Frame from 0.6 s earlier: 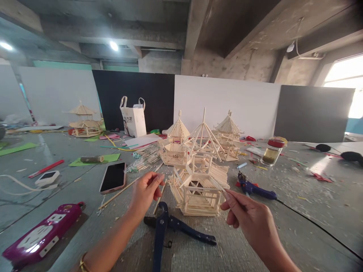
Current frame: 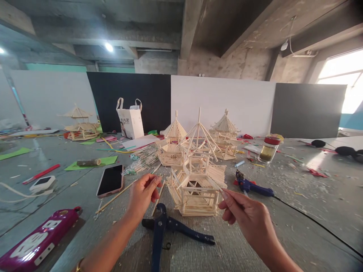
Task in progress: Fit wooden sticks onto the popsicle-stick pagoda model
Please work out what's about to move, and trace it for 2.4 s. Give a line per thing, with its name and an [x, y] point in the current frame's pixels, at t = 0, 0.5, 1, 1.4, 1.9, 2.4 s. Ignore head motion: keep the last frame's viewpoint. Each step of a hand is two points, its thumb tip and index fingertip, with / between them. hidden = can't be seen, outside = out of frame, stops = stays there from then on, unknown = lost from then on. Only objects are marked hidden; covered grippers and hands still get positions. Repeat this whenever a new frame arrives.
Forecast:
right hand: [225, 193]/[217, 195] [225, 193]/[217, 194] [225, 194]/[217, 194] [229, 197]/[222, 198] [223, 193]/[216, 195] [224, 193]/[220, 203]

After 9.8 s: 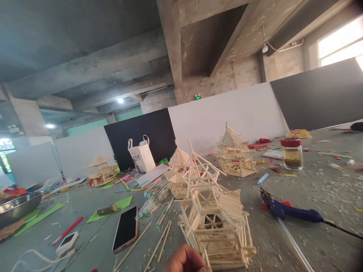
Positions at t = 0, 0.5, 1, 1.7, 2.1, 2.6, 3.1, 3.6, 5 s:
short thin wooden stick: hidden hidden [213, 230] [215, 229] [214, 226] stops

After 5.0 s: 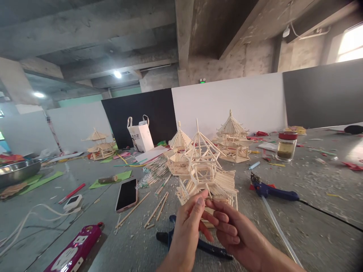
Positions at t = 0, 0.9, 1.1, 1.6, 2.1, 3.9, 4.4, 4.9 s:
left hand: [204, 198]/[209, 192] [203, 196]/[208, 192] [205, 197]/[208, 192] [204, 199]/[205, 191] [173, 205]/[177, 198] [151, 198]/[151, 200] [135, 185]/[135, 187] [158, 204]/[157, 205]

